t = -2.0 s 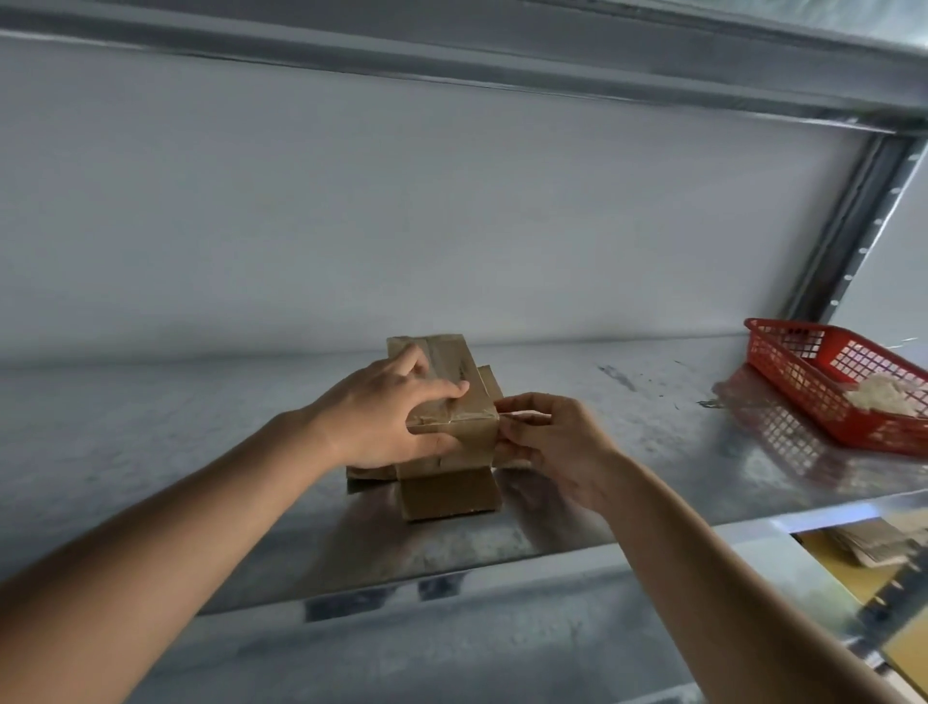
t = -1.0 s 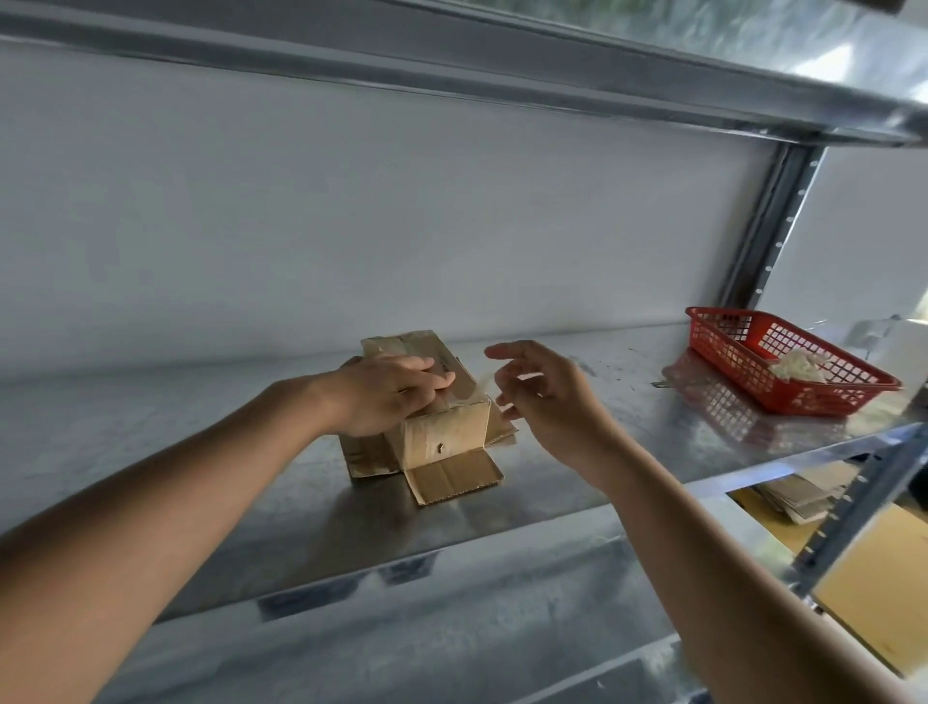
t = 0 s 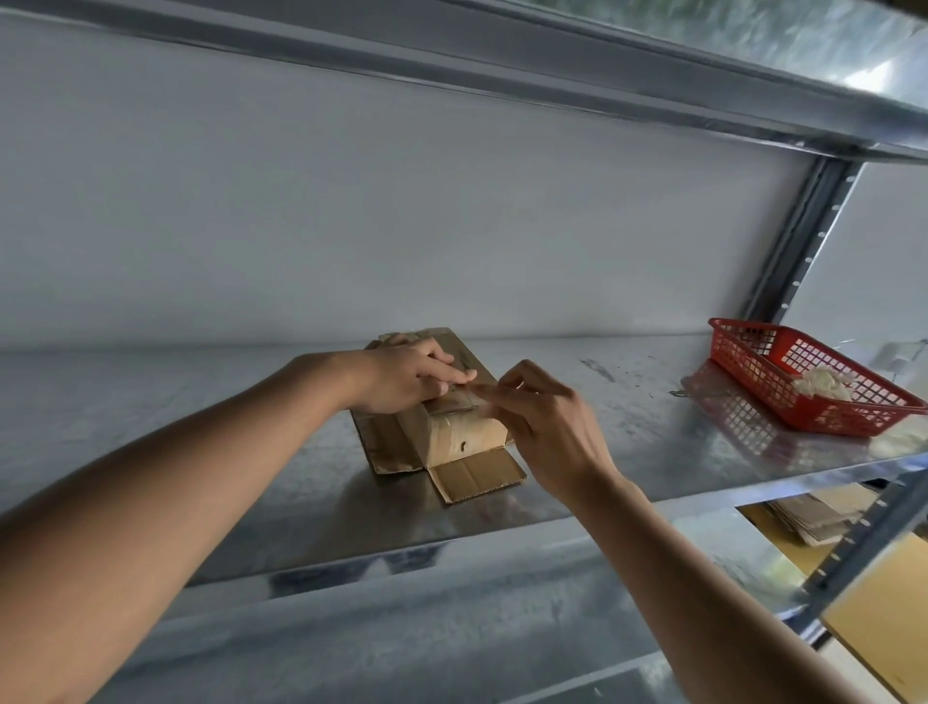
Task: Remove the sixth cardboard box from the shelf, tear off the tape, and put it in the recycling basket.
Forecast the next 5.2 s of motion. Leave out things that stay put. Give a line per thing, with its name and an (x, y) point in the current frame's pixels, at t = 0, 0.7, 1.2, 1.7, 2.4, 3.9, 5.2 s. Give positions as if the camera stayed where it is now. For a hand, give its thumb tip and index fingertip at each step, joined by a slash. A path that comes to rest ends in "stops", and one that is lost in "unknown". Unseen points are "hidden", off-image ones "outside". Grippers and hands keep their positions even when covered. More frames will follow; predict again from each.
strip of clear tape: hidden hidden hidden hidden hidden (464, 382) (509, 383)
right hand: (491, 404)/(474, 392) (478, 361)/(471, 367) (438, 348)/(430, 344) (482, 360)/(469, 369) (478, 488)/(467, 452) (465, 369)/(478, 383) (516, 373)/(518, 377)

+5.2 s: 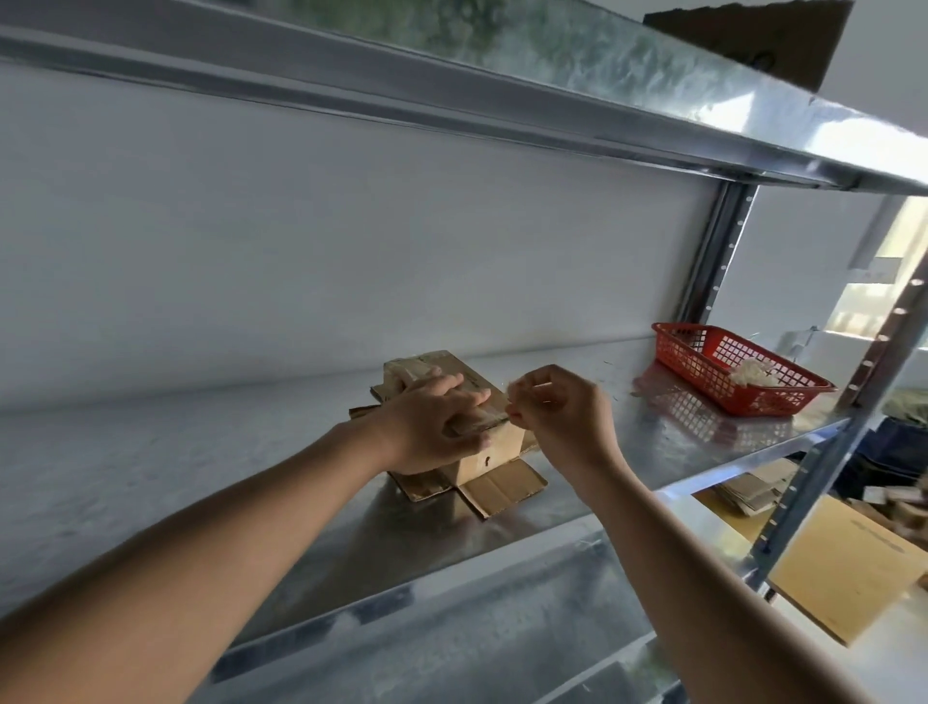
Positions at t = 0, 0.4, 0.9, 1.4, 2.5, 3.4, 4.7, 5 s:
small brown cardboard box: (452, 428) (557, 423) (660, 405) (679, 392) (681, 421) (648, 424) (660, 422) (672, 421)
strip of clear tape: (506, 402) (609, 392) (745, 358) (734, 374) hidden hidden hidden hidden
left hand: (490, 436)/(487, 387) (586, 426)/(576, 383) (681, 409)/(668, 372) (705, 399)/(685, 366) (682, 420)/(685, 390) (667, 416)/(641, 387) (683, 419)/(653, 400) (686, 422)/(671, 408)
right hand: (512, 392)/(514, 395) (605, 397)/(616, 387) (750, 345)/(746, 334) (736, 367)/(736, 362) (709, 428)/(689, 401) (683, 411)/(686, 412) (691, 413)/(693, 416) (699, 399)/(700, 401)

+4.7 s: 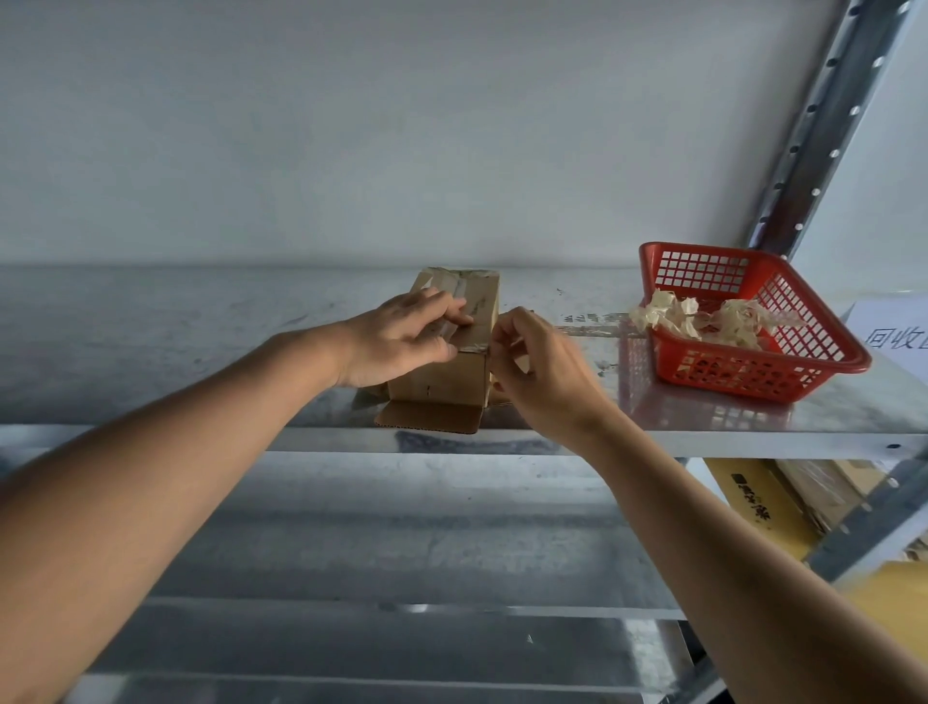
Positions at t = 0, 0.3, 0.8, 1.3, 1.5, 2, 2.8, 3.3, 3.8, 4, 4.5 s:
small brown cardboard box: (447, 351) (450, 351) (450, 350) (451, 350) (449, 350) (448, 350) (443, 352) (452, 360) (421, 340) stops
strip of clear tape: hidden hidden hidden hidden hidden hidden (456, 345) (443, 324) (459, 290) (463, 295) (459, 316)
left hand: (458, 350)/(474, 326) (459, 354)/(471, 337) (456, 351)/(475, 320) (453, 345)/(469, 325) (452, 341)/(470, 321) (460, 343)/(471, 326) (475, 375)/(468, 326) (444, 385)/(465, 315) (431, 393)/(447, 291) stops
right hand: (498, 349)/(499, 353) (504, 330)/(505, 332) (484, 345)/(496, 356) (489, 340)/(490, 363) (494, 337)/(495, 350) (484, 345)/(478, 335) (476, 344)/(483, 371) (469, 281)/(469, 292) (477, 260)/(465, 268) (458, 299)/(459, 285) (472, 315)/(459, 312)

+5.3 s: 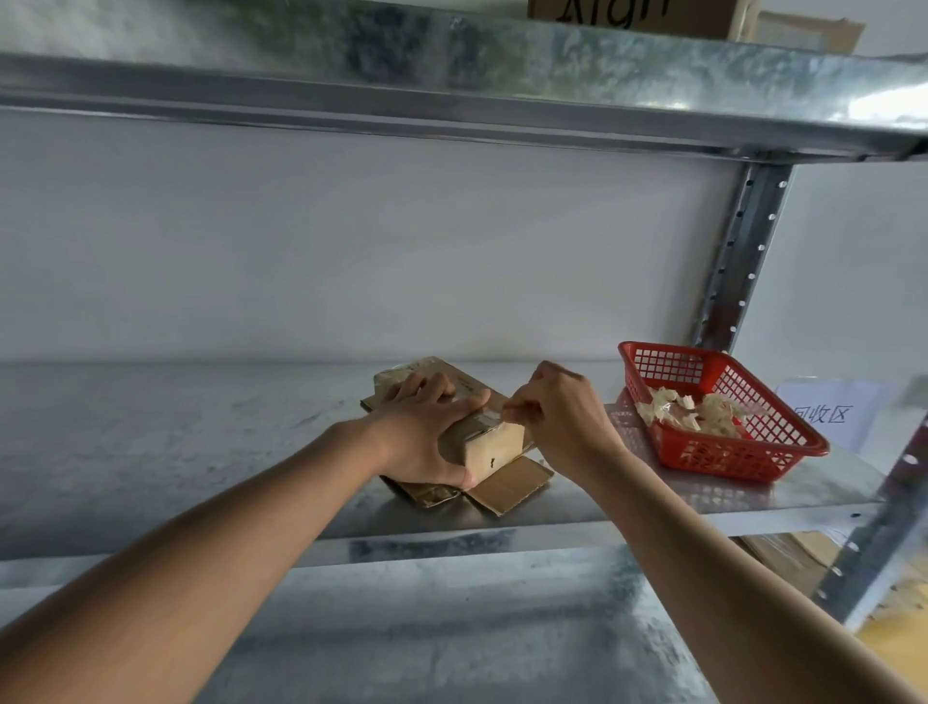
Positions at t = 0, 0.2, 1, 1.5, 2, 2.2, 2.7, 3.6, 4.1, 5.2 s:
small brown cardboard box: (457, 433) (474, 425) (553, 423) (557, 423) (558, 424) (559, 425) (559, 423) (559, 424) (544, 428) (440, 472)
strip of clear tape: (496, 414) (533, 386) (668, 411) (688, 415) (718, 412) (730, 396) (746, 393) hidden hidden hidden
strip of clear tape: hidden hidden hidden hidden hidden hidden hidden hidden (595, 411) (476, 425)
left hand: (477, 477)/(486, 387) (484, 468)/(497, 385) (552, 466)/(571, 388) (554, 464)/(572, 388) (554, 464)/(575, 388) (557, 464)/(576, 388) (555, 465)/(575, 388) (555, 466)/(576, 388) (579, 473)/(564, 387) (447, 422)/(462, 401)
right hand: (511, 407)/(507, 408) (535, 375)/(535, 373) (689, 416)/(673, 422) (695, 417)/(690, 407) (712, 414)/(718, 396) (736, 397)/(733, 368) (748, 389)/(755, 383) (767, 355)/(784, 314) (591, 413)/(581, 395) (481, 495)/(482, 449)

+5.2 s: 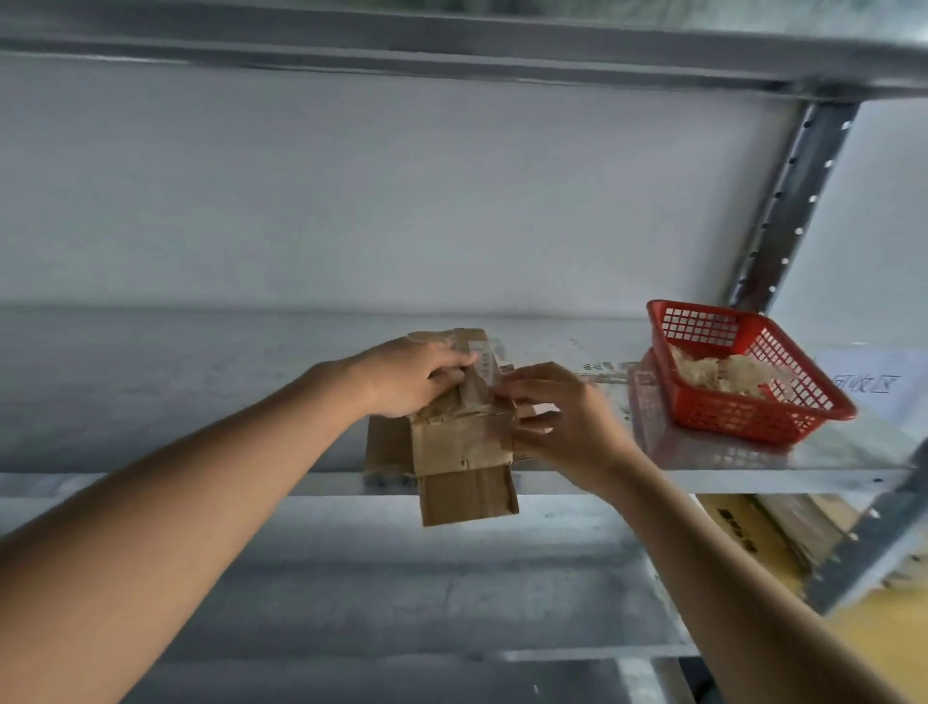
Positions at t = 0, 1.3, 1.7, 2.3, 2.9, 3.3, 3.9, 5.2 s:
small brown cardboard box: (454, 418) (466, 415) (477, 406) (489, 401) (476, 401) (478, 400) (478, 391) (499, 389)
strip of clear tape: (489, 373) (499, 389) (480, 394) (504, 377) (492, 394) (484, 389) (495, 387) (510, 365)
left hand: (462, 371)/(478, 351) (492, 388)/(499, 363) (488, 366)/(496, 365) (486, 348)/(512, 343) (490, 345)/(516, 337) (484, 353)/(510, 336) (506, 342)/(521, 331) (499, 342)/(520, 327)
right hand: (491, 439)/(494, 396) (514, 381)/(505, 381) (509, 380)/(509, 388) (521, 363)/(505, 365) (527, 406)/(494, 401) (503, 388)/(483, 377) (496, 390)/(490, 395) (506, 363)/(543, 315)

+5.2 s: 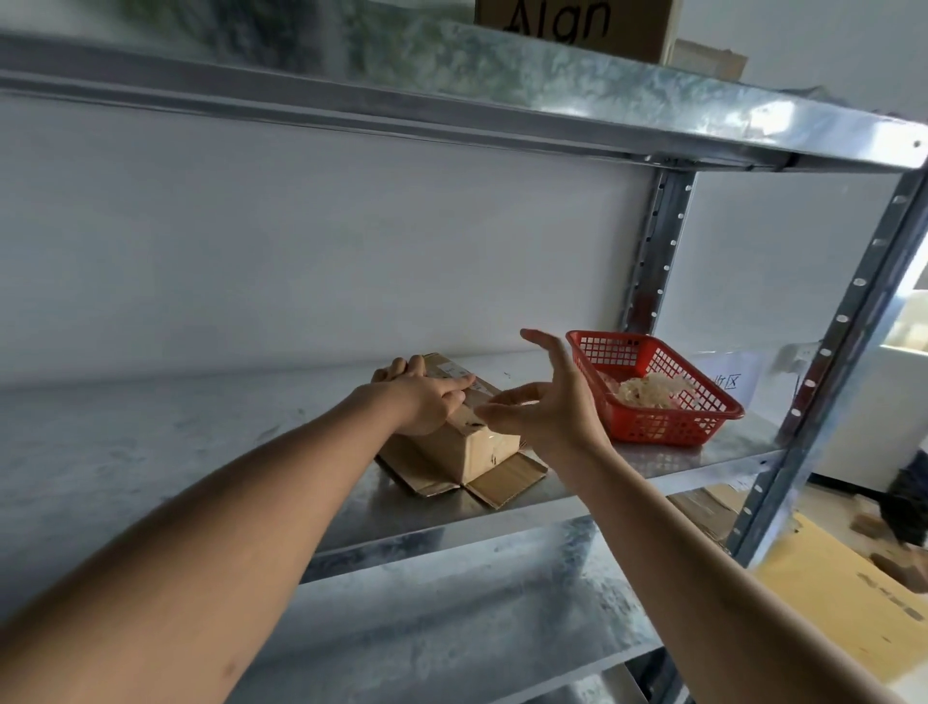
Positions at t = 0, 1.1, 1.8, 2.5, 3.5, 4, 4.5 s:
small brown cardboard box: (458, 431) (508, 424) (527, 426) (497, 448) (472, 452) (472, 448) (484, 452)
strip of clear tape: (480, 408) (615, 381) (623, 387) hidden hidden hidden hidden
left hand: (455, 385)/(469, 368) (535, 399)/(523, 372) (536, 388)/(542, 375) (504, 400)/(478, 378) (533, 418)/(512, 385) (533, 426)/(509, 379) (535, 439)/(521, 394)
right hand: (478, 407)/(504, 356) (632, 369)/(627, 368) (643, 381)/(630, 362) (544, 404)/(544, 401) (532, 418)/(525, 406) (536, 434)/(541, 436) (537, 381)/(541, 394)

